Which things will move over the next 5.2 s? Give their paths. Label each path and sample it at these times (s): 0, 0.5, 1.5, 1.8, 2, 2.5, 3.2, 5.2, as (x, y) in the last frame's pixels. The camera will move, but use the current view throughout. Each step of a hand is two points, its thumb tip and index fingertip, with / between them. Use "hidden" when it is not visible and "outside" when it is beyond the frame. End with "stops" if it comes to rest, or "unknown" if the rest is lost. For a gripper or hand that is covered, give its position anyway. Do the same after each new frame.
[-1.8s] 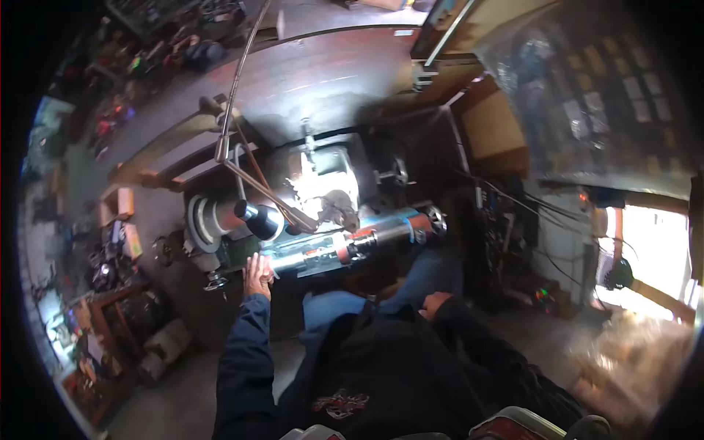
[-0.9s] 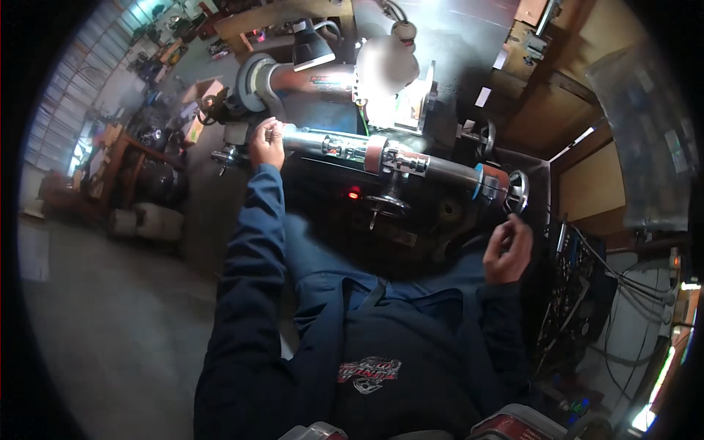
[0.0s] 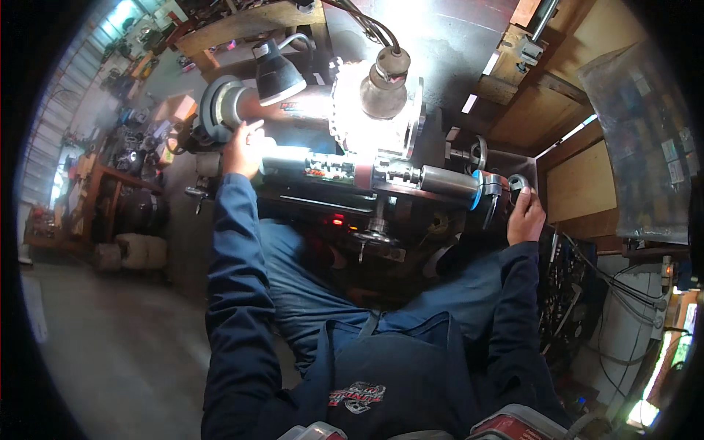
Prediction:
chrome spindle handwheel: (517, 194) (523, 197) (531, 196) (532, 196) (532, 195) (529, 195) (529, 197) (530, 206)
chrome feed handwheel with crank: (375, 239) (375, 239) (375, 239) (375, 239) (375, 239) (394, 252) (384, 259) (384, 259)
camshaft in steel and red rocking carriage: (364, 172) (370, 176) (380, 180) (378, 177) (378, 177) (378, 177) (378, 177) (372, 190)
left hand: (258, 134)/(257, 127) (269, 133)/(260, 136) (254, 142)/(252, 139) (312, 250)/(318, 250) (393, 272)/(371, 242) (394, 269)/(389, 235) (376, 279)/(372, 247) (264, 143)/(260, 138)
right hand: (524, 191)/(525, 185) (522, 211)/(537, 198) (534, 210)/(548, 193) (540, 197)/(545, 182) (540, 192)/(542, 176) (538, 192)/(540, 176) (535, 192)/(536, 176) (526, 225)/(532, 207)

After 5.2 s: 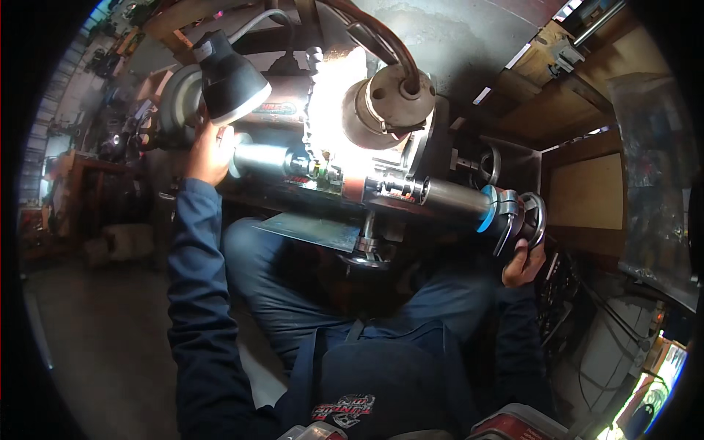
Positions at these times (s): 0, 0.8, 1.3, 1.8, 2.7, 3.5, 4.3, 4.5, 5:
left hand: (229, 127)/(226, 120) (227, 132)/(225, 120) (225, 125)/(224, 116) (226, 133)/(222, 109) (229, 129)/(222, 101) (227, 130)/(219, 98) (228, 130)/(217, 100) (230, 127)/(221, 100) (227, 126)/(226, 105)
right hand: (524, 240)/(533, 220) (506, 212)/(524, 203) (498, 212)/(515, 194) (506, 242)/(513, 211) (526, 189)/(519, 189) (519, 204)/(519, 206) (517, 193)/(514, 194) (527, 186)/(523, 188) (523, 239)/(522, 228)

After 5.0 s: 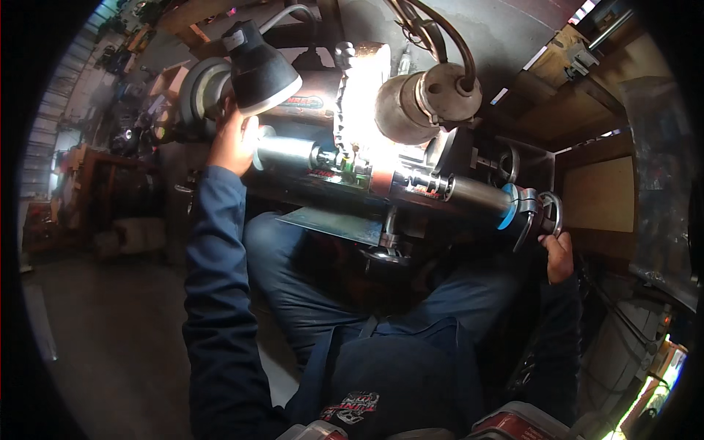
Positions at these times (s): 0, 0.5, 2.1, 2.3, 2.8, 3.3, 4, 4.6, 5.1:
chrome spindle handwheel: (550, 217) (545, 223) (549, 237) (543, 230) stops
camshaft in steel and red rocking carriage: (382, 175) (376, 176) (371, 193) stops
left hand: (253, 121)/(252, 100) (248, 121)/(248, 114) (241, 148)/(238, 147) (234, 149)/(229, 147) (353, 224)/(338, 180) (353, 221)/(339, 178) unknown
right hand: (542, 241)/(541, 230) (518, 239)/(519, 221) (552, 271)/(574, 266) (550, 220)/(553, 205) (551, 217)/(554, 204) (547, 233)/(557, 219) (536, 248)/(562, 236) (552, 227)/(559, 208) (530, 253)/(553, 243)

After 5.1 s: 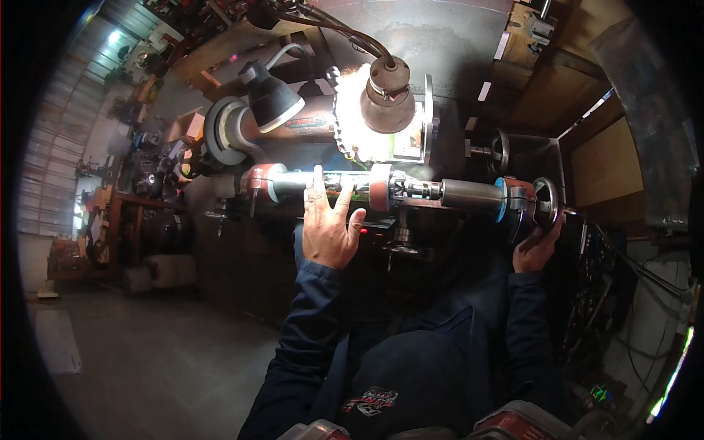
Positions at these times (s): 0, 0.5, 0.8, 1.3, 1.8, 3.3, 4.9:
right hand: (541, 225)/(561, 211) (550, 201)/(560, 181) (548, 208)/(559, 188) (541, 221)/(564, 205) (542, 215)/(561, 197) (547, 193)/(551, 174) (598, 299)/(601, 296)

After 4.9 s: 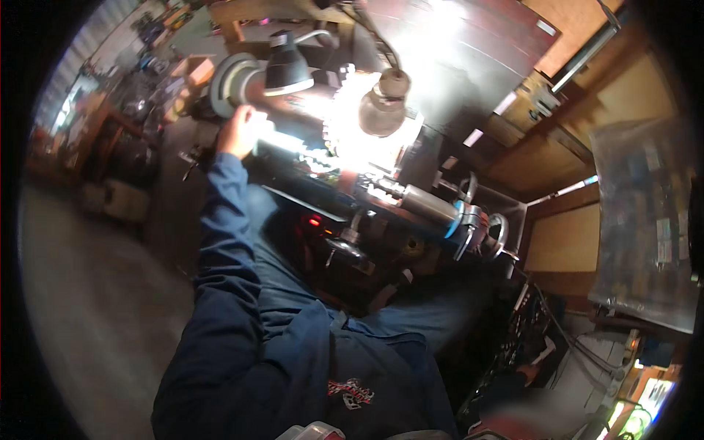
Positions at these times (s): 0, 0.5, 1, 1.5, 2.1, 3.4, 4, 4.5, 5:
steel vernier caliper: hidden hidden (523, 216) (521, 246) (387, 208) (340, 200) (343, 202) stops
camshaft in steel and red rocking carriage: (349, 176) (369, 177) (366, 182) (362, 176) (361, 176) (349, 174) (347, 172) (342, 169) (342, 169)
left hand: (256, 118)/(254, 115) (273, 120)/(266, 119) (273, 121)/(267, 120) (273, 121)/(266, 118) (270, 125)/(264, 120) (268, 135)/(259, 127) stops
right hand: (528, 358)/(532, 357) (554, 333)/(553, 334) (515, 231)/(527, 244) (515, 253)/(522, 272) (358, 233)/(360, 219) (333, 217)/(315, 231) (341, 217)/(318, 234) unknown

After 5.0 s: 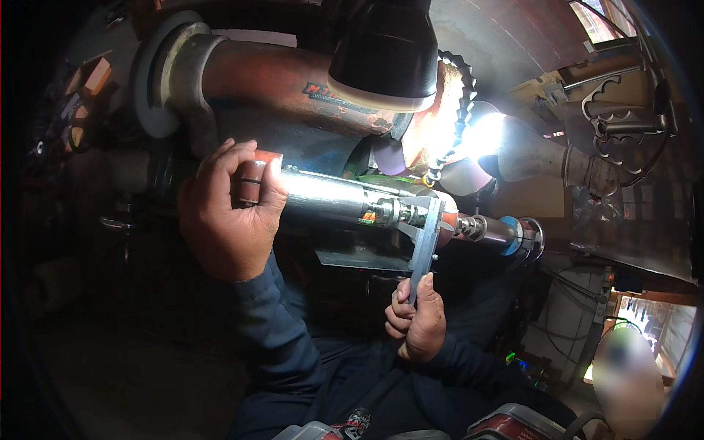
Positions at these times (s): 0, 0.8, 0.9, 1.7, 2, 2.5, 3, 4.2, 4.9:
steel vernier caliper: (424, 249) hidden hidden (522, 257) (533, 291) hidden hidden hidden hidden
camshaft in steel and red rocking carriage: (444, 220) (441, 219) (442, 219) (377, 198) (313, 163) (343, 171) (371, 189) (387, 195) (389, 201)
left hand: (271, 164)/(251, 151) (272, 164)/(250, 152) (272, 164)/(251, 152) (221, 147)/(217, 136) (200, 121)/(195, 121) (217, 121)/(225, 99) (235, 126)/(226, 134) (241, 129)/(232, 138) (250, 135)/(242, 111)

